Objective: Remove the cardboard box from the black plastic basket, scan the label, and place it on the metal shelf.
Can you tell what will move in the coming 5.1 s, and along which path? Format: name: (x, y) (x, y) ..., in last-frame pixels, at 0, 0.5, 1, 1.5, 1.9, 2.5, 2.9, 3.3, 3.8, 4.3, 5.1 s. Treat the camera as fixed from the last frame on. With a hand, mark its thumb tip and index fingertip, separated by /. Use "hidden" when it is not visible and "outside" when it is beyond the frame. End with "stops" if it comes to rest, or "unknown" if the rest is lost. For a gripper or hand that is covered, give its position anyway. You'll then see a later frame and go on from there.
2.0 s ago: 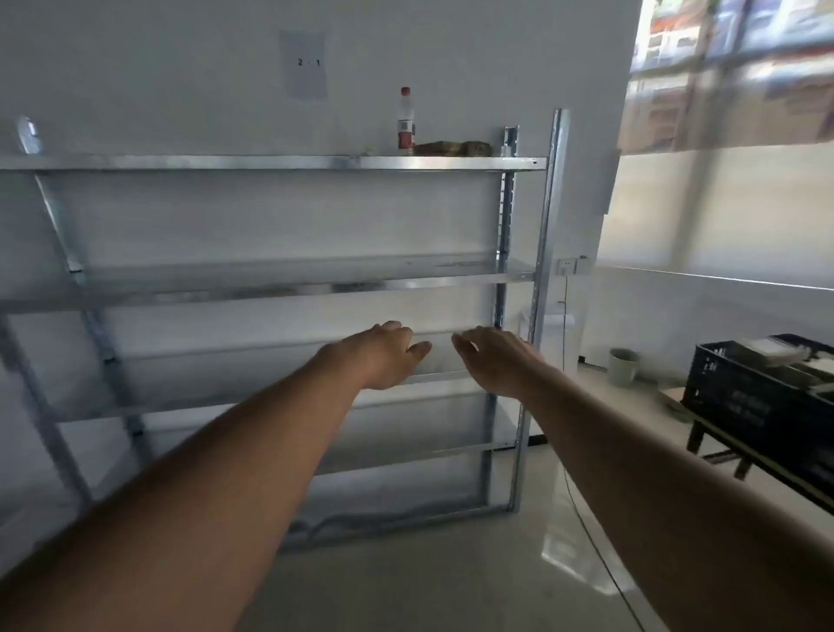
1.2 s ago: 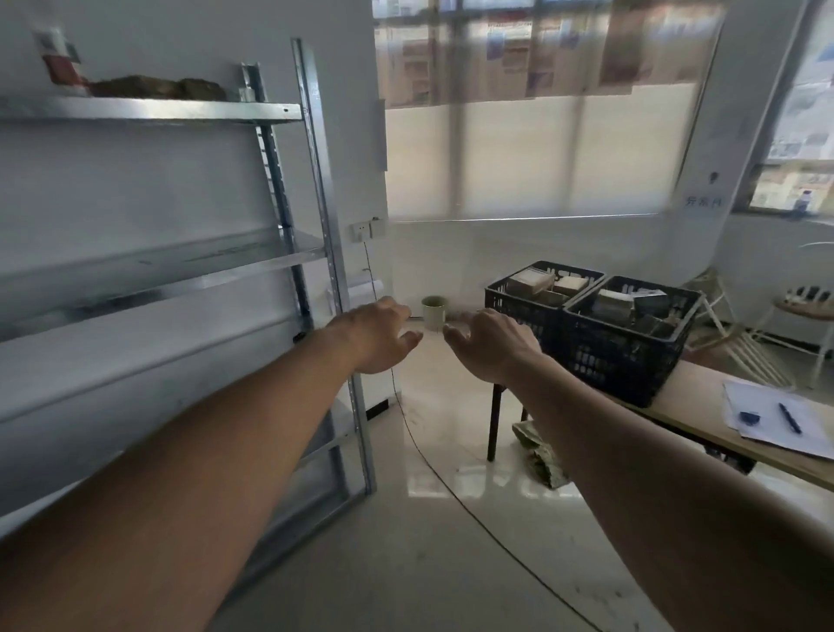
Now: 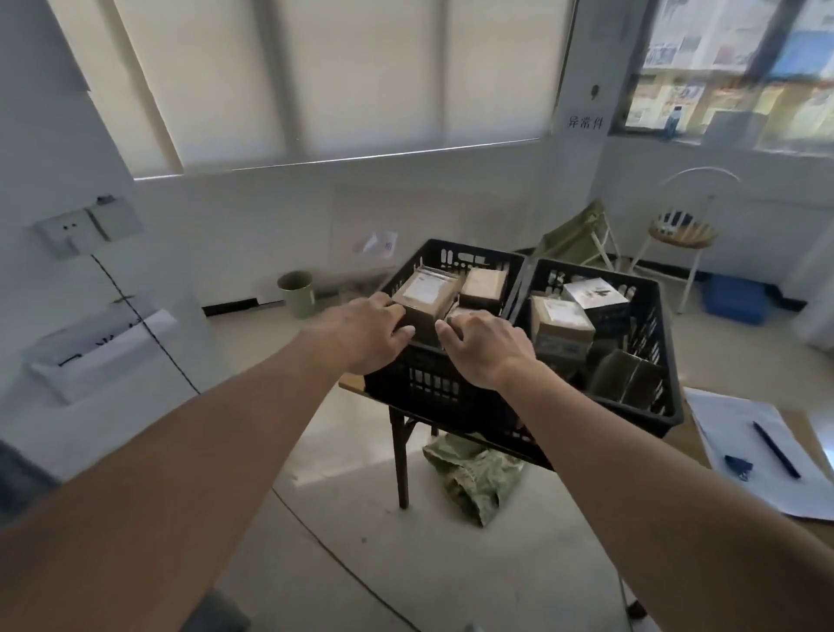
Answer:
brown cardboard box with blue-marked white label: (426, 298) (426, 298) (428, 286) (422, 257) (407, 241) (314, 299) (129, 461) outside outside outside outside
left hand: (414, 324)/(401, 308) (416, 293)/(408, 285) (413, 299)/(412, 279) (409, 268)/(401, 240) (395, 247)/(388, 232) (314, 318)/(260, 275) (130, 500)/(35, 441) outside outside outside outside
right hand: (436, 319)/(453, 333) (435, 288)/(447, 300) (428, 291)/(441, 283) (428, 271)/(441, 247) (423, 258)/(430, 225) (352, 308)/(334, 268) (173, 439)/(157, 404) outside outside outside outside

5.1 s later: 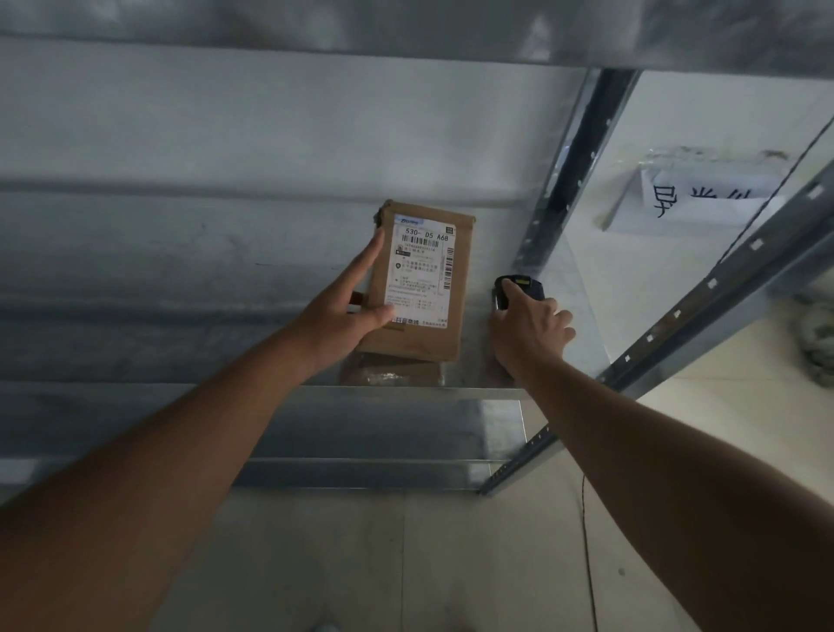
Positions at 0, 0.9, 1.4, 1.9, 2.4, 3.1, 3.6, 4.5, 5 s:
brown cardboard box with blue-marked white label: (417, 283) (277, 394) outside hidden hidden hidden hidden hidden hidden
black handheld barcode scanner: (517, 297) (465, 409) (370, 572) outside hidden hidden hidden hidden hidden
left hand: (392, 307)/(381, 225) (276, 404)/(243, 265) (13, 601)/outside unknown
right hand: (505, 313)/(507, 285) (491, 393)/(448, 395) (339, 530)/(341, 470) unknown

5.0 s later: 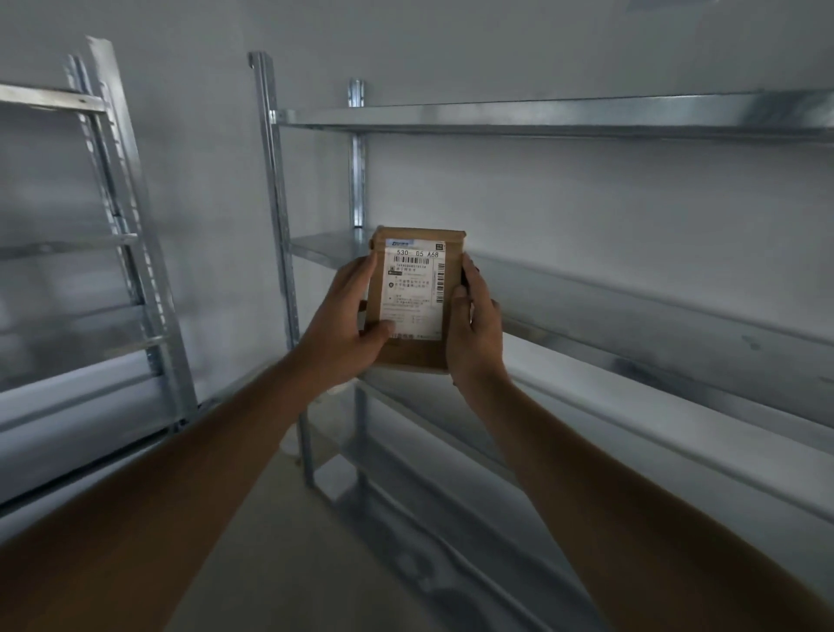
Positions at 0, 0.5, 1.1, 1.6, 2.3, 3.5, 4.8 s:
brown cardboard box with blue-marked white label: (413, 298) (307, 242) (310, 207) (303, 201) (317, 217) (316, 214) hidden
black handheld barcode scanner: hidden hidden hidden (337, 227) (345, 239) (366, 221) (633, 475)
left hand: (390, 322)/(380, 250) (302, 264)/(294, 213) (304, 223)/(303, 188) (305, 213)/(311, 190) (324, 221)/(337, 212) (344, 216)/(356, 206) (578, 433)/(637, 416)
right hand: (463, 288)/(466, 260) (352, 238)/(357, 222) (342, 204)/(344, 192) (339, 199)/(344, 191) (345, 216)/(350, 214) (360, 219)/(372, 214) (611, 464)/(661, 458)

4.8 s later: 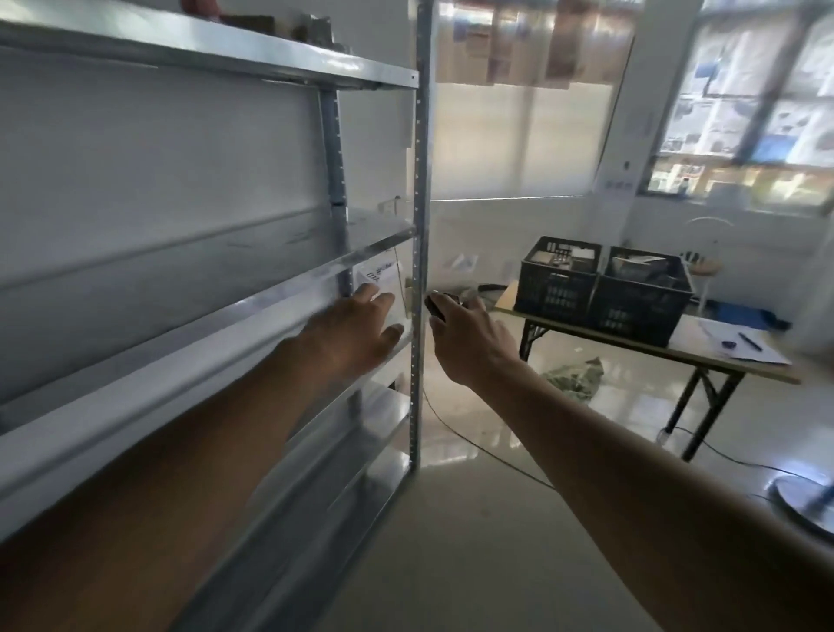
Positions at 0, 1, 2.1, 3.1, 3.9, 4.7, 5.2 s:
brown cardboard box with label across its seam: hidden (544, 260) (544, 260) (547, 261) (555, 230) (562, 217) (567, 211)
black handheld barcode scanner: (437, 309) (597, 246) (576, 233) (567, 246) (577, 227) (585, 215) (592, 213)
left hand: (402, 322)/(390, 291) (574, 248)/(565, 234) (564, 240)/(559, 235) (555, 266)/(545, 256) (560, 238)/(541, 221) (560, 221)/(549, 201) (552, 198)/(553, 201)
right hand: (432, 314)/(427, 293) (595, 248)/(594, 237) (577, 233)/(576, 229) (567, 245)/(565, 243) (578, 226)/(578, 222) (587, 213)/(583, 209) (593, 210)/(593, 207)

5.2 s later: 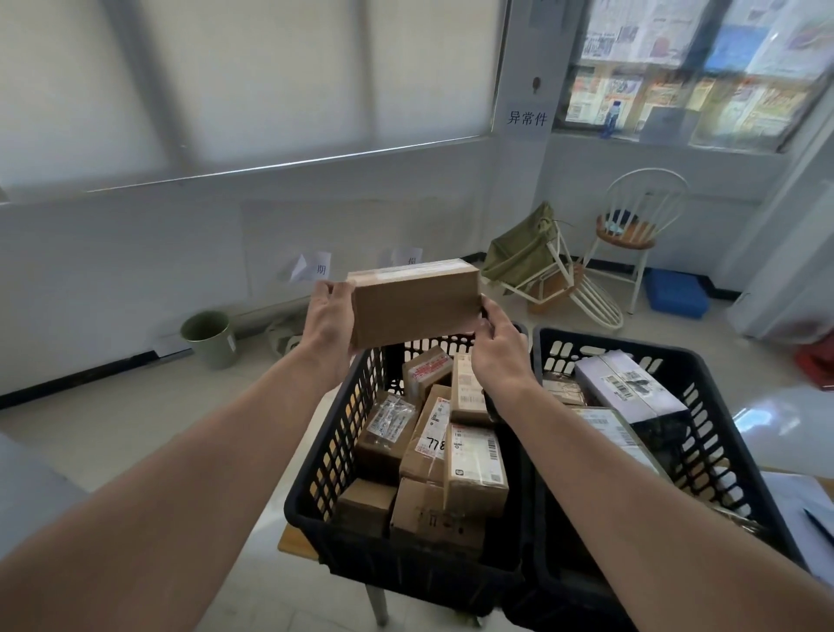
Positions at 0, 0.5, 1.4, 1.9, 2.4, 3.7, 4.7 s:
brown cardboard box with label across its seam: (413, 302) (419, 284) (386, 289) (425, 318) (415, 325) hidden hidden
black handheld barcode scanner: (485, 315) (495, 314) (440, 342) (499, 393) (520, 384) hidden hidden
left hand: (349, 279)/(356, 289) (386, 303)/(371, 261) (352, 317)/(353, 257) (388, 355)/(377, 281) (384, 380)/(326, 287) unknown
right hand: (487, 313)/(485, 290) (499, 315)/(496, 287) (434, 351)/(426, 315) (499, 408)/(467, 372) (506, 381)/(478, 335) unknown

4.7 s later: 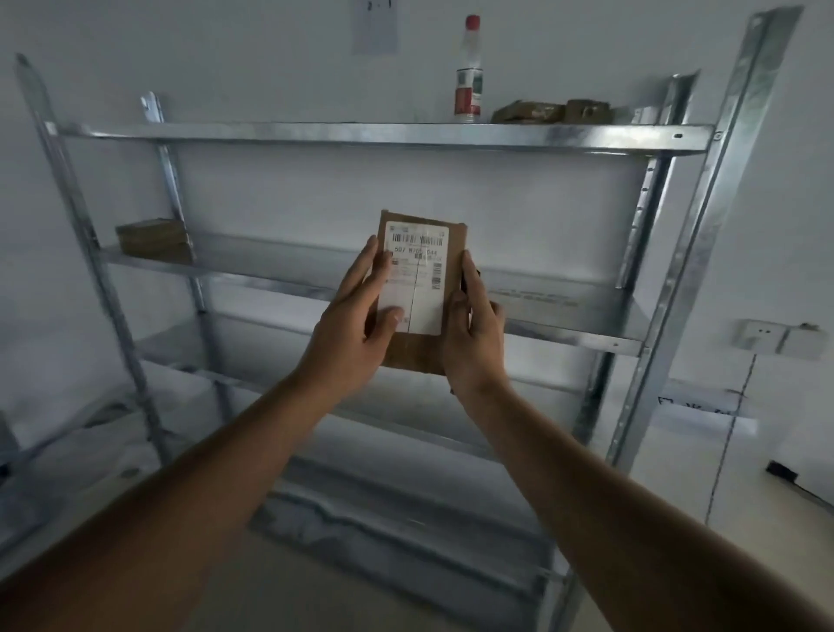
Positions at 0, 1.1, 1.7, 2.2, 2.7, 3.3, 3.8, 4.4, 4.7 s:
brown cardboard box with label across its seam: (417, 292) (172, 224) (124, 206) (150, 213) (155, 223) (156, 229) (155, 232) (155, 232) hidden
black handheld barcode scanner: hidden hidden (169, 245) (188, 240) (192, 243) (195, 242) (194, 217) (207, 231) (218, 268)
left hand: (396, 311)/(385, 252) (169, 238)/(150, 205) (127, 219)/(117, 191) (153, 218)/(156, 200) (166, 220)/(176, 211) (168, 224)/(178, 227) (173, 217)/(182, 214) (179, 234)/(199, 228) (191, 271)/(219, 263)
right hand: (463, 290)/(472, 254) (208, 224)/(211, 206) (163, 209)/(170, 196) (180, 210)/(189, 202) (185, 226)/(191, 220) (189, 228)/(191, 223) (188, 215)/(199, 209) (199, 235)/(213, 222) (210, 271)/(227, 260)

